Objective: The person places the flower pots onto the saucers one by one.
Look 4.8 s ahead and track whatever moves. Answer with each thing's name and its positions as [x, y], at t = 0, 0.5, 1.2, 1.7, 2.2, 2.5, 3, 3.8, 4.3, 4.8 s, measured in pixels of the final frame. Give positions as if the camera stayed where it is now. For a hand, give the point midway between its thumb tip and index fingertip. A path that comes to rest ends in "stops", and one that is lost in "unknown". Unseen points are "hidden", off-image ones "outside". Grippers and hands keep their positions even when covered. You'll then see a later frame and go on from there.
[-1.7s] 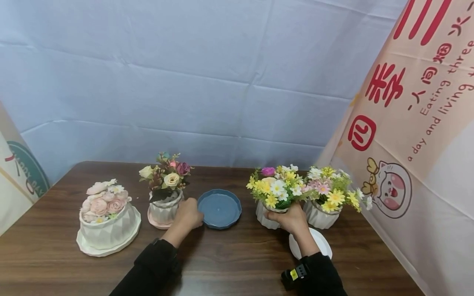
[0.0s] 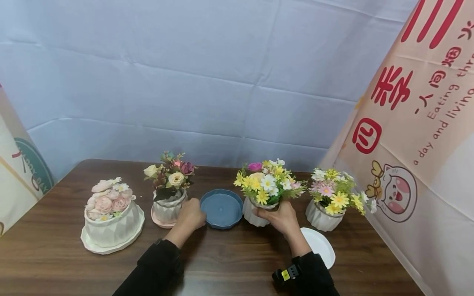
white pot with yellow, white and magenta flowers: [261, 194] [250, 190] [232, 188] [225, 190] stops
left hand: [206, 215] [207, 215] [208, 215] [207, 216] [207, 216] [207, 217] [207, 218] [209, 213] [208, 223] [218, 229]
right hand: [269, 201] [258, 194] [241, 193] [234, 194] [232, 198] [232, 198] [233, 200] [244, 213] [247, 217] [253, 218]

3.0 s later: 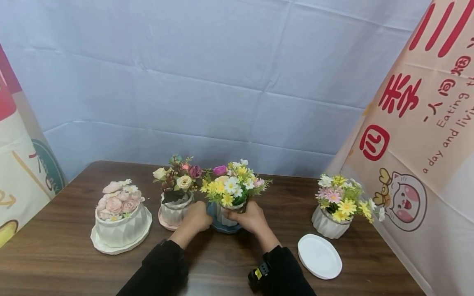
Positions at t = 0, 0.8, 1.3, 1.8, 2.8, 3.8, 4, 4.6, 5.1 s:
left hand: [213, 221] [215, 216] [215, 226] [224, 232] [256, 247] [283, 258] [288, 259] [293, 257] [299, 255]
right hand: [240, 204] [250, 217] [253, 221] [259, 222] [288, 222] [313, 229] [318, 231] unknown

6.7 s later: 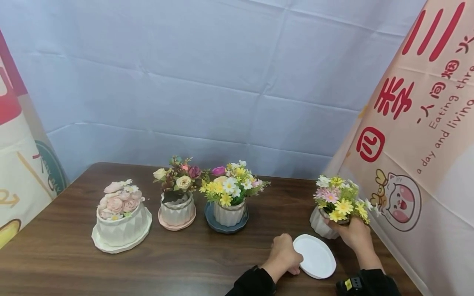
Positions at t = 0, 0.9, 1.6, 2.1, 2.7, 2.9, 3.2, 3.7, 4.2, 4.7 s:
white saucer: [314, 256] [315, 253] [295, 235] [282, 227] stops
left hand: [302, 257] [301, 249] [284, 235] [273, 228] [270, 231] stops
right hand: [342, 214] [342, 215] [342, 215] [342, 214] [342, 214] [339, 215] [337, 213] [336, 209] [339, 204] [333, 206]

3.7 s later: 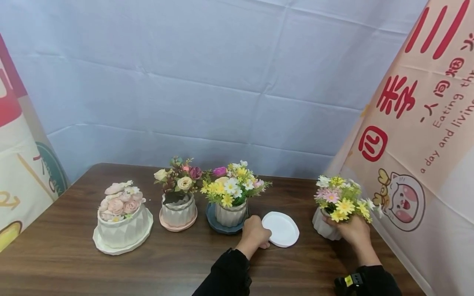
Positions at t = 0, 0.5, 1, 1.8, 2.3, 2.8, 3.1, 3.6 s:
white pot with yellow, white and pink daisies: [337, 207] [338, 203] [331, 203] [306, 204] [292, 207] [289, 209] [288, 212] hidden
right hand: [338, 209] [341, 204] [335, 206] [311, 208] [297, 212] [293, 213] [291, 216] unknown

